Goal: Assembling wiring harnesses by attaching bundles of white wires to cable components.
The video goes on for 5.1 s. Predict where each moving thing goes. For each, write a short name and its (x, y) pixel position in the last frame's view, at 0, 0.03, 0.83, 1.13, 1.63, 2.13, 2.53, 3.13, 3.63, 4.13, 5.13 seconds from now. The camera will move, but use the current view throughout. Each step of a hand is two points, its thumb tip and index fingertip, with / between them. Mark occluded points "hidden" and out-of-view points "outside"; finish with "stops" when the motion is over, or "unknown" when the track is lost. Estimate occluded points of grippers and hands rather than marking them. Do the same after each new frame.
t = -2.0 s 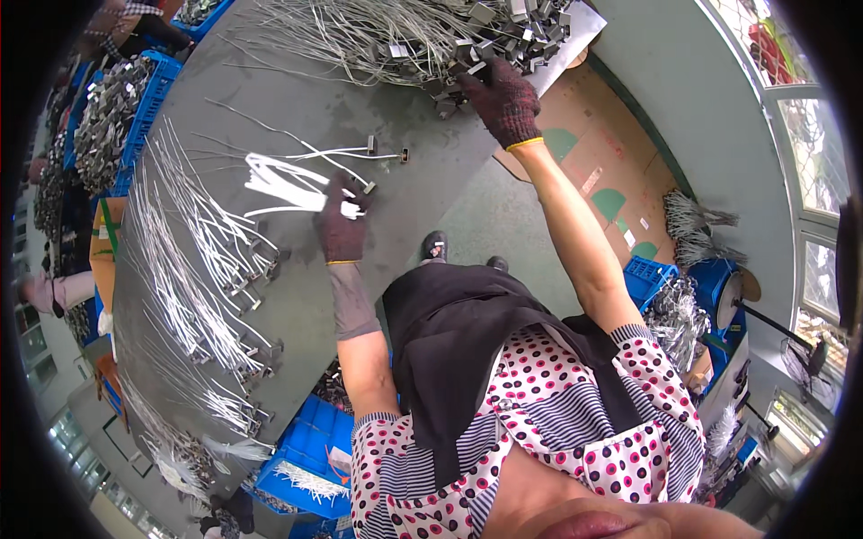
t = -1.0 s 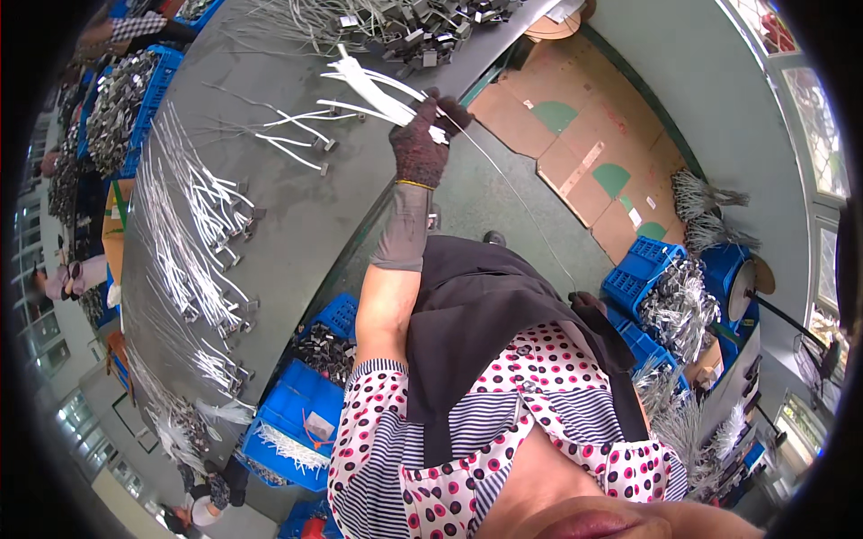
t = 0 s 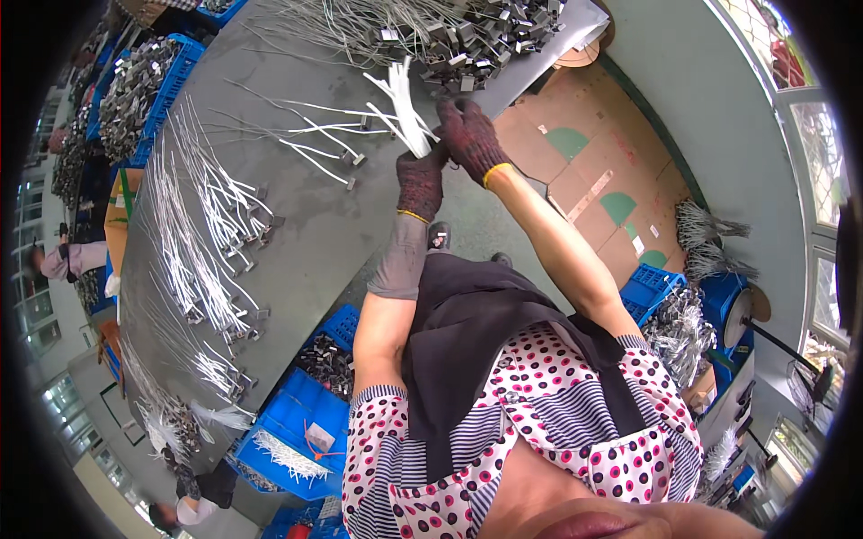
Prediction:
bundle of white wire sleeves: (407, 116) (403, 112) (424, 115) (454, 113) (361, 124) (328, 143) (409, 133) (334, 131) (418, 131) (488, 121) (412, 139)
thin cable with metal connector: hidden hidden (493, 103) (518, 184) (497, 194) (445, 180) (360, 103) (324, 90) hidden hidden hidden
thin cable with metal connector: hidden hidden hidden hidden hidden hidden hidden hidden (517, 91) (542, 209) (373, 96)
left hand: (452, 147)/(453, 145) (446, 142)/(447, 137) (464, 137)/(464, 135) (497, 130)/(500, 129) (407, 109)/(414, 109) (366, 127)/(374, 129) (448, 149)/(453, 150) (365, 144)/(370, 151) (457, 140)/(463, 129) (519, 146)/(528, 143) (458, 158)/(464, 154)
right hand: (446, 109)/(461, 107) (437, 102)/(450, 102) (530, 156)/(526, 145) (571, 294)/(566, 293) (582, 313)/(583, 312) (580, 285)/(581, 288) (490, 173)/(489, 165) (510, 48)/(535, 37) (560, 142)/(556, 129) (584, 319)/(579, 321) (509, 186)/(509, 184)

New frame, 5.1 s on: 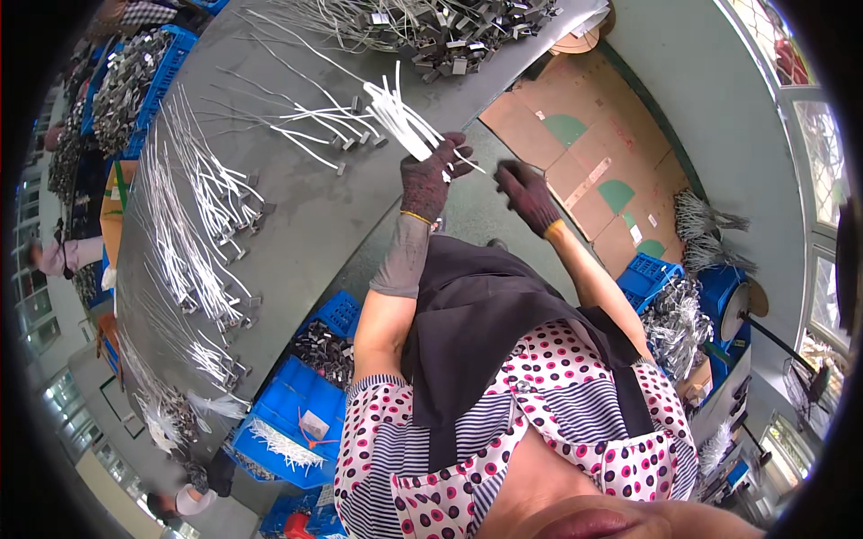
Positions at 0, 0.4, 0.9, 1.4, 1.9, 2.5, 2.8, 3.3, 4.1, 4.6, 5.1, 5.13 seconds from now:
bundle of white wire sleeves: (402, 124) (403, 101) (381, 107) (429, 99) (380, 127) (385, 141) (362, 136) (415, 143) (386, 115) (455, 92) (417, 131) (415, 134)
thin cable with metal connector: (361, 81) (336, 93) hidden hidden hidden hidden hidden hidden hidden hidden hidden hidden
thin cable with metal connector: hidden hidden (449, 62) (496, 157) (502, 192) (487, 186) (474, 182) (362, 105) hidden hidden hidden hidden
thin cable with metal connector: hidden hidden hidden hidden hidden hidden hidden hidden (468, 58) (516, 145) (505, 175) (504, 176)
left hand: (449, 142)/(455, 139) (423, 123)/(421, 125) (423, 122)/(430, 115) (479, 108)/(485, 105) (435, 128)/(438, 130) (433, 137)/(438, 135) (409, 130)/(416, 128) (456, 167)/(457, 164) (438, 138)/(435, 134) (498, 108)/(509, 107) (457, 136)/(461, 137) (455, 139)/(460, 140)
right hand: (502, 171)/(502, 169) (435, 60)/(451, 73) (469, 96)/(463, 96) (549, 254)/(542, 247) (590, 313)/(587, 321) (592, 301)/(592, 308) (589, 295)/(591, 303) (477, 156)/(471, 162) (489, 94)/(484, 86) (561, 241)/(556, 241) (584, 315)/(583, 318) (585, 314)/(583, 318)

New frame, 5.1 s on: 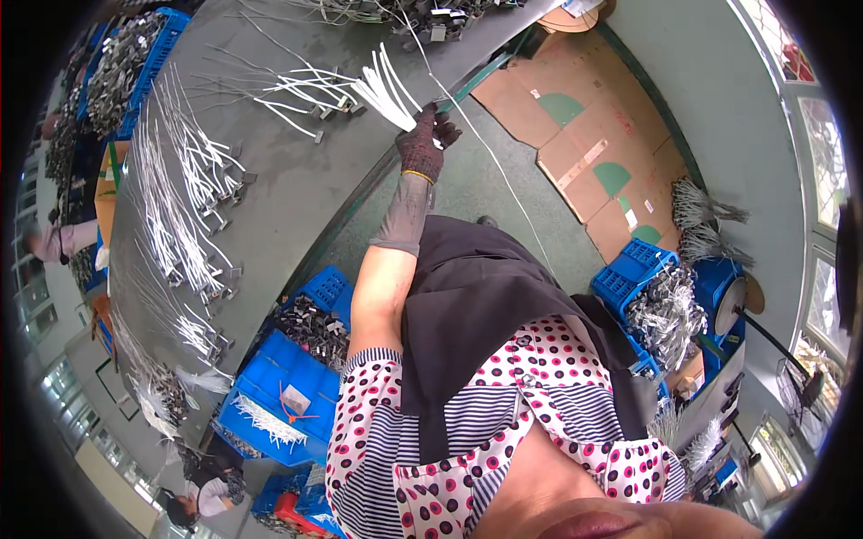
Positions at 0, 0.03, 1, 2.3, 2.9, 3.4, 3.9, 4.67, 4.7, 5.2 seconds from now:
bundle of white wire sleeves: (391, 102) (389, 106) (347, 123) (413, 68) (335, 87) (299, 110) (266, 135) (249, 143) (247, 142) (260, 144)
thin cable with metal connector: (485, 148) (484, 149) (422, 147) hidden hidden hidden hidden hidden hidden hidden
thin cable with metal connector: hidden hidden hidden (473, 107) (464, 155) (426, 144) (387, 142) (372, 141) (371, 141) (380, 140)
left hand: (431, 106)/(436, 108) (429, 109)/(435, 111) (396, 122)/(406, 123) (458, 86)/(467, 89) (380, 78)/(394, 75) (344, 89)/(352, 83) (299, 109)/(305, 102) (281, 108)/(295, 108) (276, 108)/(290, 108) (292, 114)/(302, 112)
right hand: (567, 293)/(566, 297) (568, 292)/(567, 296) (541, 244)/(542, 245) (532, 212)/(527, 208) (561, 294)/(562, 296) (566, 259)/(566, 260) (556, 236)/(557, 239) (544, 225)/(549, 228) stops

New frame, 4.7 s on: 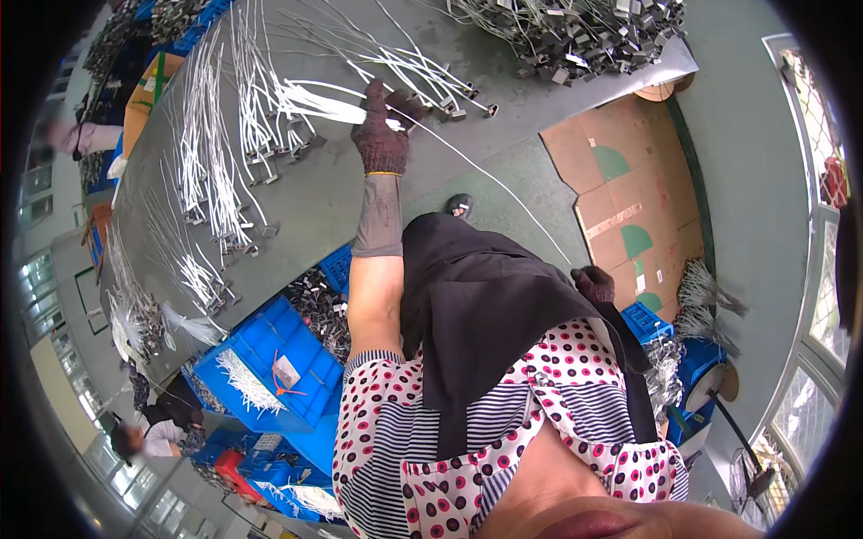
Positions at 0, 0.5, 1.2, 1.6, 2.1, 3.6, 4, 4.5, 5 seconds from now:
bundle of white wire sleeves: (334, 106) (345, 113) (365, 112) (442, 101) (443, 87) (504, 85) (512, 84) (449, 61) (421, 77)
thin cable with metal connector: (452, 148) (457, 150) (469, 160) (387, 65) (386, 46) hidden hidden hidden hidden
thin cable with metal connector: hidden hidden hidden hidden hidden (593, 92) (553, 174) (524, 164) (481, 134)
left hand: (377, 85)/(387, 89) (387, 97)/(394, 97) (410, 102)/(421, 109) (486, 127)/(491, 127) (442, 123)/(430, 123) (536, 115)/(533, 113) (537, 114)/(542, 114) (484, 85)/(488, 82) (461, 95)/(464, 94)
right hand: (576, 274)/(580, 277) (574, 271)/(577, 276) (579, 281)/(582, 284) (523, 137)/(518, 139) (439, 121)/(442, 93) (592, 162)/(589, 150) (563, 313)/(560, 312) (567, 313)/(566, 315) (568, 279)/(572, 281)

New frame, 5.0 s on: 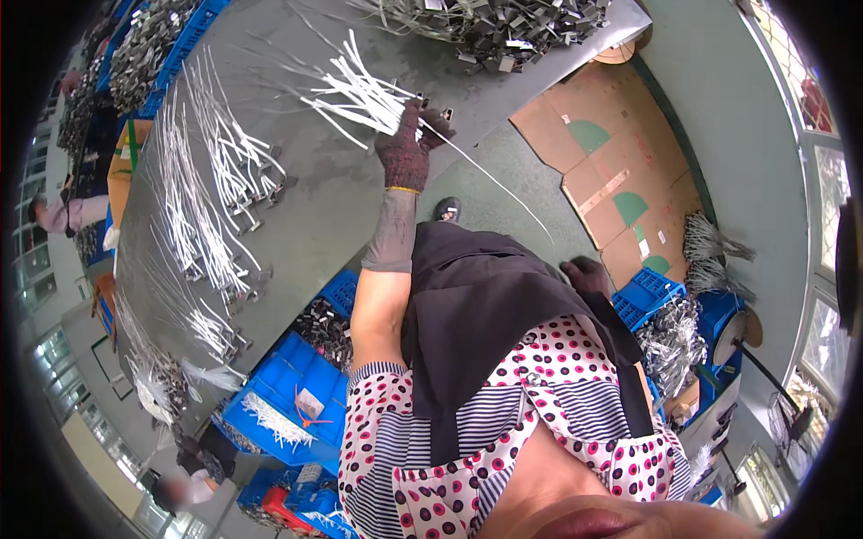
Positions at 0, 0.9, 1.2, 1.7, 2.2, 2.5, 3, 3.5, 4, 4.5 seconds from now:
bundle of white wire sleeves: (374, 97) (406, 69) (439, 76) (512, 74) (397, 63) (422, 90) (448, 82) (390, 85) (518, 88) (488, 113)
thin cable with metal connector: (445, 140) (370, 38) hidden hidden hidden hidden hidden hidden hidden hidden
thin cable with metal connector: hidden hidden (544, 47) (547, 155) (496, 155) (481, 139) (387, 55) (361, 45) hidden hidden
thin cable with metal connector: hidden hidden hidden hidden hidden hidden hidden hidden (554, 143) (547, 198)
left hand: (416, 107)/(421, 104) (417, 94)/(412, 110) (470, 104)/(471, 106) (537, 106)/(540, 107) (436, 82)/(440, 78) (458, 106)/(461, 106) (483, 121)/(479, 114) (413, 105)/(415, 112) (543, 122)/(543, 124) (513, 139)/(512, 141)
right hand: (566, 266)/(570, 267) (514, 19)/outside (550, 66)/(565, 52) (571, 294)/(565, 294) (577, 310)/(578, 318) (564, 251)/(567, 253) (466, 93)/(488, 85) (525, 25)/(544, 20) (580, 272)/(575, 275) (576, 333)/(575, 335)

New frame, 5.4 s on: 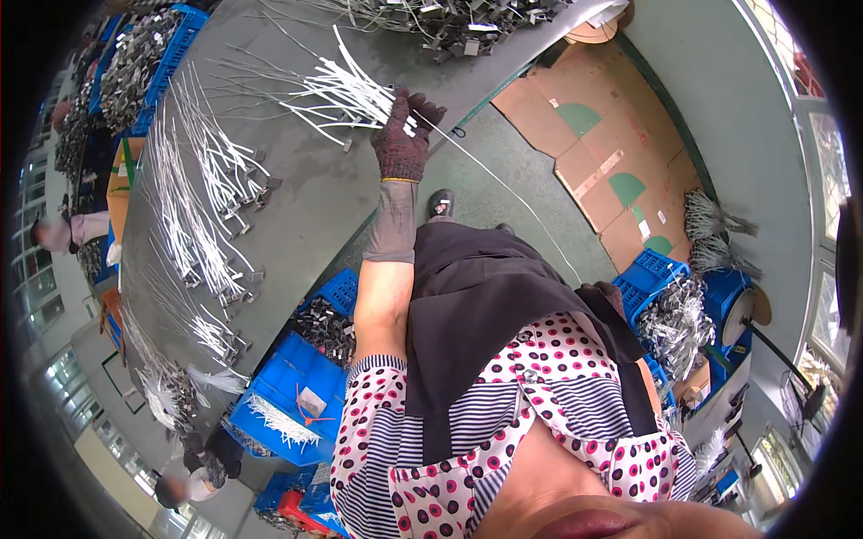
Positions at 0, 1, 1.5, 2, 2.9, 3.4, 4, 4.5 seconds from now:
bundle of white wire sleeves: (361, 90) (401, 72) (333, 78) (431, 76) (330, 88) (343, 95) (289, 97) (338, 76)
thin cable with metal connector: (479, 164) (332, 60) (310, 71) hidden hidden hidden hidden hidden
thin cable with metal connector: hidden hidden hidden (463, 66) (461, 159) (425, 138) (368, 134) (364, 91)
left hand: (400, 102)/(404, 95) (430, 91)/(437, 89) (366, 88)/(376, 97) (461, 94)/(466, 93) (372, 83)/(376, 84) (382, 102)/(395, 103) (329, 92)/(330, 102) (373, 89)/(388, 92)
right hand: (586, 289)/(590, 294) (435, 67)/(443, 77) (451, 21)/(462, 8) (519, 158)/(521, 145) (583, 285)/(587, 289) (500, 196)/(501, 181) (476, 176)/(462, 185) (461, 114)/(439, 138)

